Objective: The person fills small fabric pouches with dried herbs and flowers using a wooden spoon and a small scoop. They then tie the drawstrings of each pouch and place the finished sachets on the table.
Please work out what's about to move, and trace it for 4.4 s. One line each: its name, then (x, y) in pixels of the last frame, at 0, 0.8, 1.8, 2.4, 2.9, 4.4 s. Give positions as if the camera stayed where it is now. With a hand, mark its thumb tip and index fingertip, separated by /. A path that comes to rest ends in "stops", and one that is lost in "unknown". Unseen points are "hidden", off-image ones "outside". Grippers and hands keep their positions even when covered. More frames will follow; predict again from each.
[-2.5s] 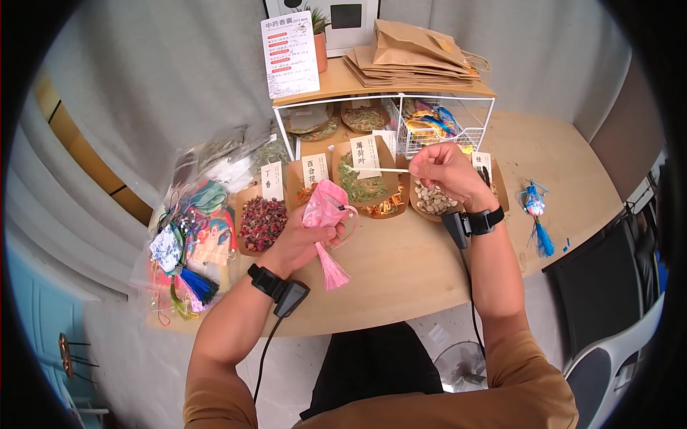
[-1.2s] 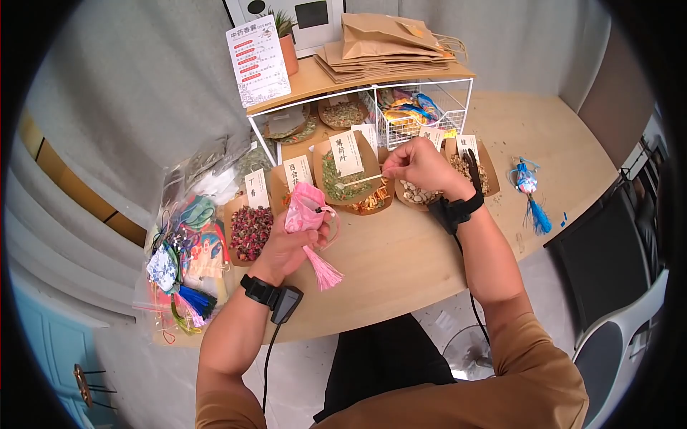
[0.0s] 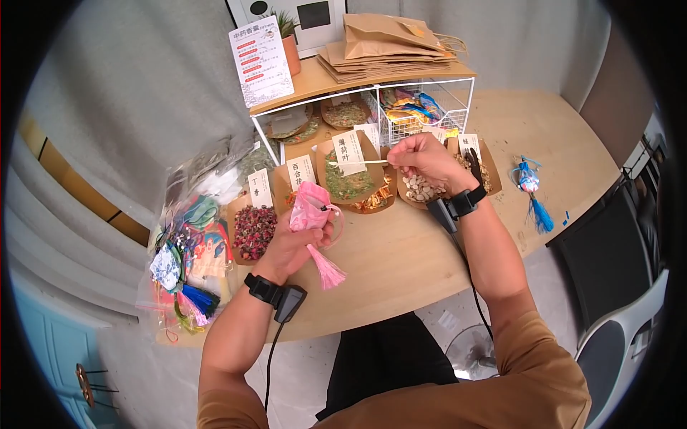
small pale long-handled spoon: (360, 163) (346, 158) (372, 168) (362, 180) (363, 170) (356, 173)
right hand: (389, 160)/(390, 159) (384, 159)/(383, 155) (403, 162)/(403, 162) (388, 175)/(388, 176) (387, 166)/(388, 166) (383, 171)/(383, 169)

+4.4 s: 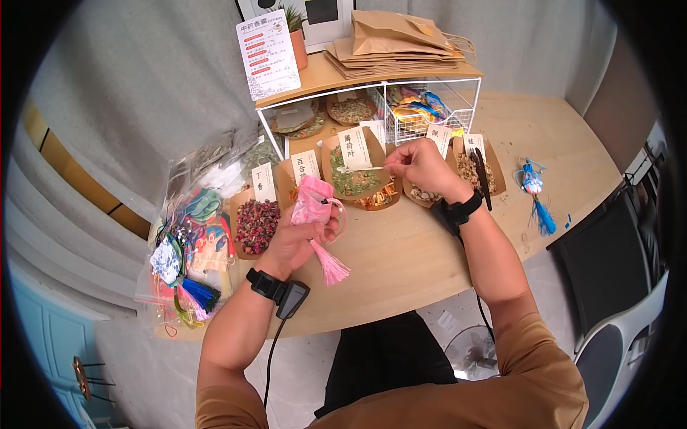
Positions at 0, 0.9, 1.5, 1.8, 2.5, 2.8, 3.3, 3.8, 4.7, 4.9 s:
small pale long-handled spoon: (362, 169) (370, 178) (366, 169) (375, 166) (372, 181) (368, 178) (370, 163) (350, 183) (363, 168) (364, 173)
right hand: (389, 167)/(389, 166) (397, 172)/(397, 172) (392, 166)/(393, 167) (403, 163)/(401, 163) (398, 176)/(399, 176) (395, 174)/(393, 175) (396, 161)/(396, 162) (388, 177)/(384, 173) (390, 167)/(390, 165) (391, 170)/(391, 168)

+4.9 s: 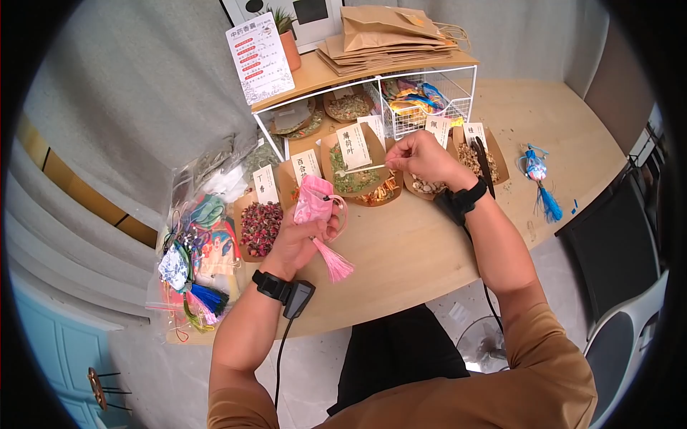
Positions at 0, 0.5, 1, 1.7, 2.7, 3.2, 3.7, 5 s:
small pale long-handled spoon: (363, 169) (366, 175) (364, 173) (367, 164) (349, 169) (348, 167) (366, 166) (359, 158)

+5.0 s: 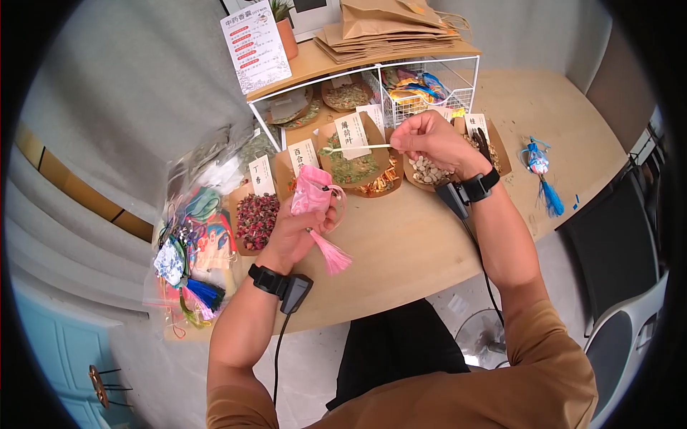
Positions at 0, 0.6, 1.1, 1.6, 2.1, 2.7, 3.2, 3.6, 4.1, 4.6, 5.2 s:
small pale long-handled spoon: (359, 148) (350, 140) (363, 168) (369, 160) (368, 164) (360, 148) (345, 162) (371, 154) (372, 169) (366, 162) (362, 149)
right hand: (393, 144)/(393, 145) (388, 143)/(387, 141) (394, 161)/(394, 161) (400, 156)/(399, 156) (396, 160)/(396, 160) (394, 149)/(392, 148) (384, 153)/(382, 150) (401, 151)/(401, 150) (398, 163)/(400, 162) (393, 157)/(392, 157) (396, 147)/(394, 147)

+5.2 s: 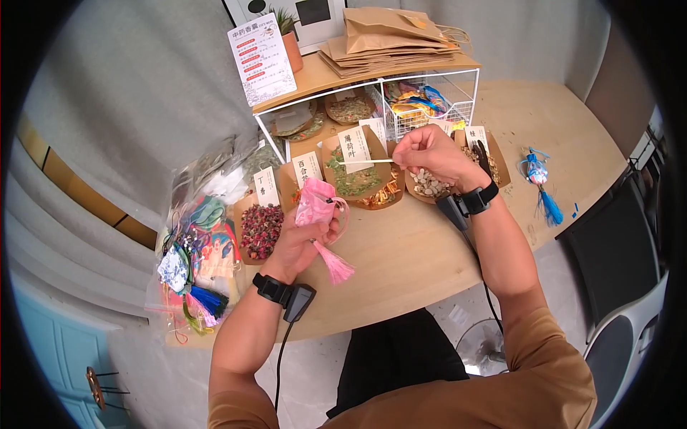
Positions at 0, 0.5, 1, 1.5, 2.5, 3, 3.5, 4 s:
small pale long-handled spoon: (365, 162) (350, 183) (369, 161) (371, 171) (377, 171) (372, 180) (368, 173) (358, 165)
right hand: (397, 160)/(396, 161) (389, 173)/(385, 170) (397, 160)/(396, 160) (400, 167)/(399, 165) (402, 168)/(402, 166) (397, 176)/(398, 175) (396, 170)/(394, 170) (394, 163)/(394, 163)

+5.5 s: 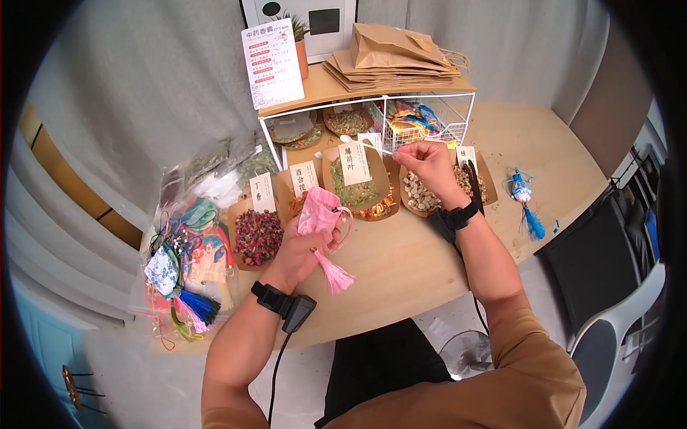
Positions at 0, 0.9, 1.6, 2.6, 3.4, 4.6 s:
small pale long-handled spoon: (367, 146) (367, 159) (371, 183) (372, 190) (377, 167) (378, 185)
right hand: (397, 156)/(397, 156) (379, 161)/(379, 160) (401, 181)/(397, 176) (397, 186)/(399, 187) (406, 169)/(406, 169) (405, 185)/(406, 186)

